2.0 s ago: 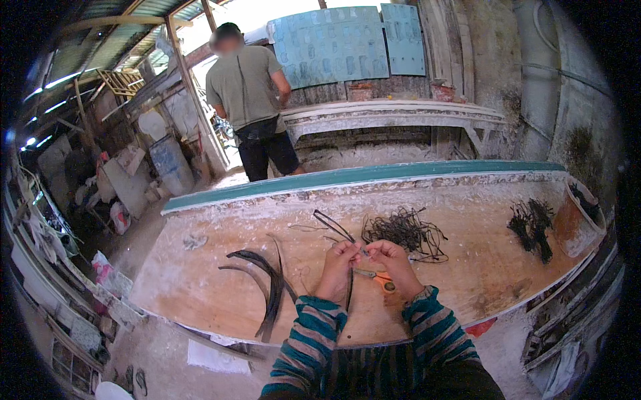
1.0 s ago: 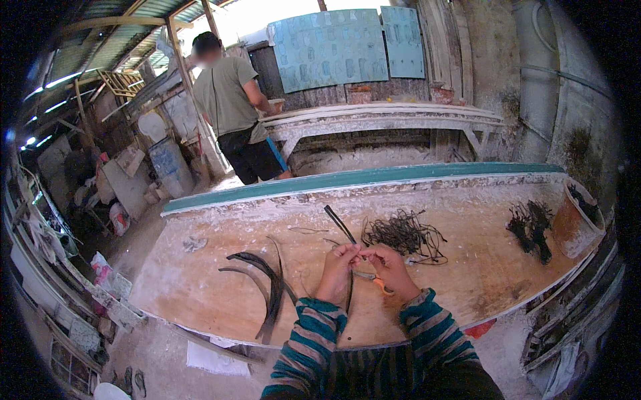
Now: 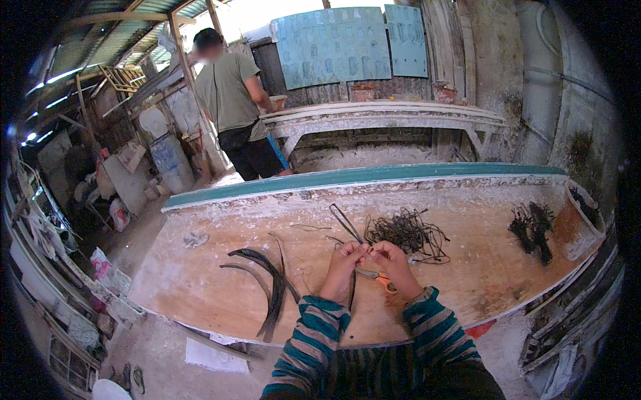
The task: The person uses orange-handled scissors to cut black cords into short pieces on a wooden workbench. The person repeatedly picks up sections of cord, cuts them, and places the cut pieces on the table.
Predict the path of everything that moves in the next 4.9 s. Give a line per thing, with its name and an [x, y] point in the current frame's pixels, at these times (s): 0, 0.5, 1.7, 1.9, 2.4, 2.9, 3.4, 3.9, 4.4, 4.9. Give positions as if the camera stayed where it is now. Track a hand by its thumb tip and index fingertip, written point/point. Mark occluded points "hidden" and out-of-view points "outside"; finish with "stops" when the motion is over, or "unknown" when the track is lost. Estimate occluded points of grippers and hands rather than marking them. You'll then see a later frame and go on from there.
thin black cord strip: [350, 226] [353, 236] [371, 257] [371, 251] [372, 251] [374, 253] [377, 253] [376, 255] [371, 246] [375, 251]
left hand: [364, 245]/[366, 249] [368, 248]/[366, 252] [368, 253]/[367, 252] [368, 254]/[369, 251] [369, 251]/[370, 246] [372, 256]/[371, 252] [371, 259]/[372, 251] [373, 259]/[374, 250] [368, 250]/[367, 241] [371, 255]/[372, 247]

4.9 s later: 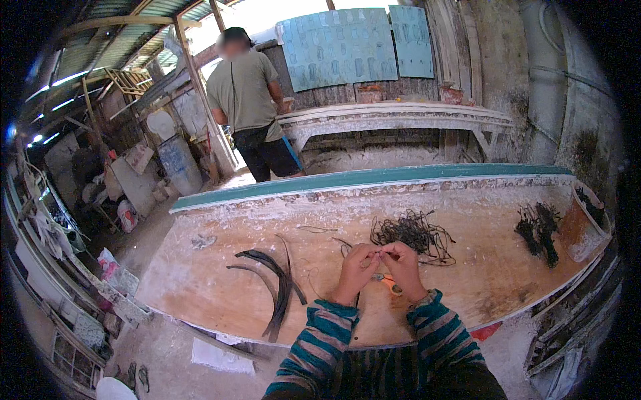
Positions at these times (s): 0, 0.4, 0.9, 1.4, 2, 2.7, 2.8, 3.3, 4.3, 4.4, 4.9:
left hand: [376, 257]/[378, 249] [373, 249]/[374, 246] [376, 252]/[376, 247] [377, 252]/[377, 247] [373, 254]/[373, 252] [376, 255]/[378, 251] [377, 257]/[380, 254] [372, 258]/[372, 256] [378, 255]/[381, 248] [378, 255]/[381, 249] [362, 250]/[361, 247]
right hand: [382, 252]/[381, 251] [381, 252]/[379, 254] [385, 251]/[381, 251] [383, 252]/[381, 252] [381, 255]/[378, 249] [383, 255]/[385, 249] [382, 256]/[385, 249] [381, 261]/[386, 257] [383, 252]/[382, 239] [382, 252]/[381, 242] [396, 240]/[392, 232]

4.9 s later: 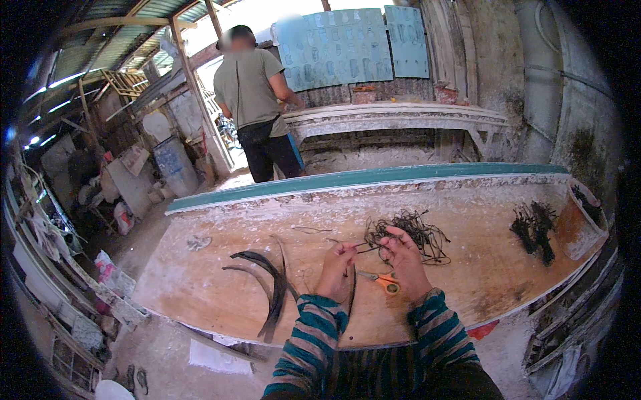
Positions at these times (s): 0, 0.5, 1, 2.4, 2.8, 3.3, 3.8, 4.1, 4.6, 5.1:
thin black cord strip: [366, 249] [363, 250] [370, 251] [364, 256] [373, 255] [386, 254] [355, 249] [354, 258] [365, 260] [371, 257]
left hand: [357, 250]/[356, 247] [355, 248]/[352, 251] [367, 255]/[366, 255] [354, 249]/[353, 246] [364, 255]/[363, 252] [376, 263]/[374, 262] [343, 240]/[343, 238] [348, 246]/[350, 242] [359, 250]/[360, 245] [367, 253]/[368, 251]
right hand: [391, 240]/[387, 232] [384, 249]/[376, 244] [380, 251]/[385, 245] [379, 263]/[373, 263] [381, 251]/[385, 248] [403, 235]/[402, 229] [374, 261]/[374, 260] [368, 278]/[365, 276] [369, 280]/[373, 275] [369, 272]/[373, 269]

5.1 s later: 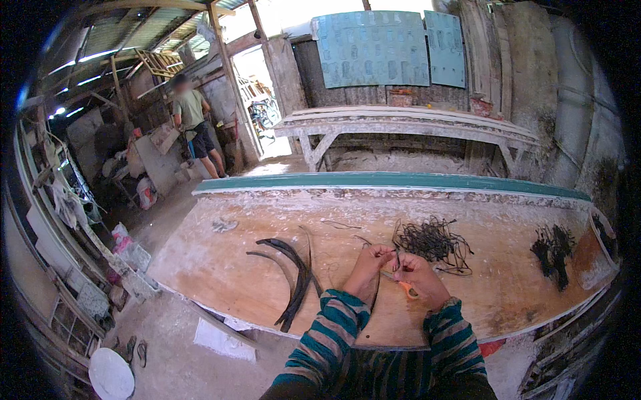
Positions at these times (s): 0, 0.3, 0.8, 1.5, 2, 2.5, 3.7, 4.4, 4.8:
thin black cord strip: [397, 259] [403, 258] [407, 253] [388, 250] [395, 256] [399, 253] [377, 257] [404, 257] [414, 260]
left hand: [392, 254]/[393, 252] [398, 260]/[399, 257] [399, 261]/[397, 260] [377, 246]/[378, 246] [389, 255]/[387, 251] [390, 253]/[391, 253] [373, 244]/[374, 243] [396, 258]/[398, 256] [406, 277]/[407, 278]
right hand: [394, 273]/[398, 270] [410, 256]/[412, 254] [427, 237]/[425, 229] [404, 260]/[401, 254] [405, 260]/[402, 257] [405, 256]/[411, 245] [388, 271]/[386, 272] [409, 255]/[413, 255] [424, 245]/[423, 239]

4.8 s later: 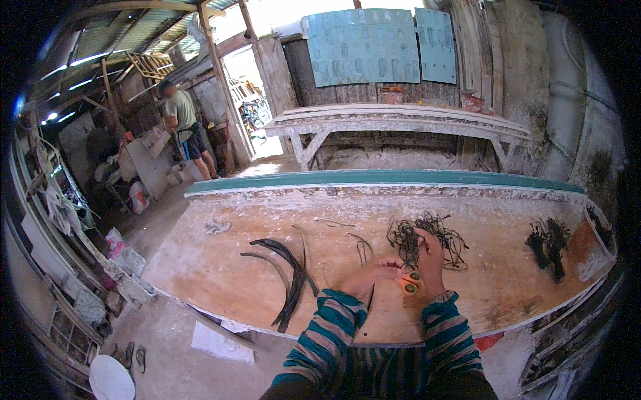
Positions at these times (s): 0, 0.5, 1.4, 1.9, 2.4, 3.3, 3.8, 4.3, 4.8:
thin black cord strip: [410, 256] [388, 245] [386, 254] [400, 253] [418, 260] [375, 256] [378, 258] [393, 253] [395, 250]
left hand: [402, 274]/[403, 274] [378, 242]/[378, 242] [381, 247]/[382, 244] [395, 257]/[396, 255] [415, 279]/[410, 281] [371, 243]/[370, 245] [377, 243]/[376, 246] [390, 254]/[390, 252] [388, 249]/[389, 251]
right hand: [419, 241]/[417, 235] [405, 250]/[408, 249] [388, 272]/[390, 269] [402, 251]/[410, 251] [421, 236]/[425, 229] [389, 272]/[381, 268] [383, 276]/[378, 272] [404, 252]/[406, 251] [402, 253]/[409, 244]

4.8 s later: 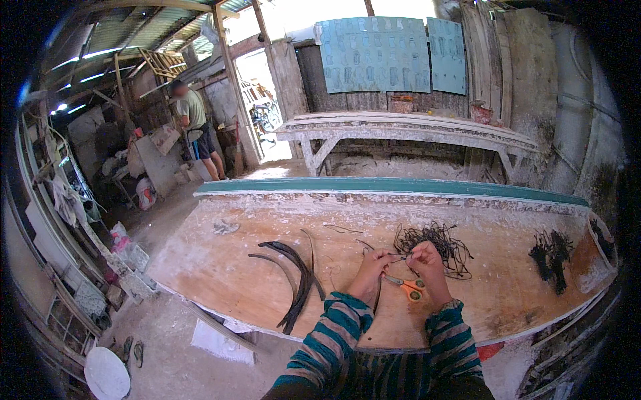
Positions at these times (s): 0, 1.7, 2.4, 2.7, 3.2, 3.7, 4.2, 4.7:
thin black cord strip: [402, 257] [408, 262] [422, 269] [425, 272] [420, 263] [393, 251] [382, 258] [391, 255]
left hand: [395, 256]/[395, 258] [403, 261]/[403, 264] [421, 285]/[417, 287] [424, 285]/[420, 287] [414, 270]/[411, 274] [380, 248]/[380, 246] [372, 243]/[369, 243] [380, 251]/[379, 249]
right hand: [408, 261]/[415, 252] [411, 261]/[415, 253] [425, 255]/[423, 250] [426, 249]/[424, 243] [430, 245]/[430, 245] [409, 257]/[412, 258] [389, 275]/[393, 272] [406, 259]/[409, 259]

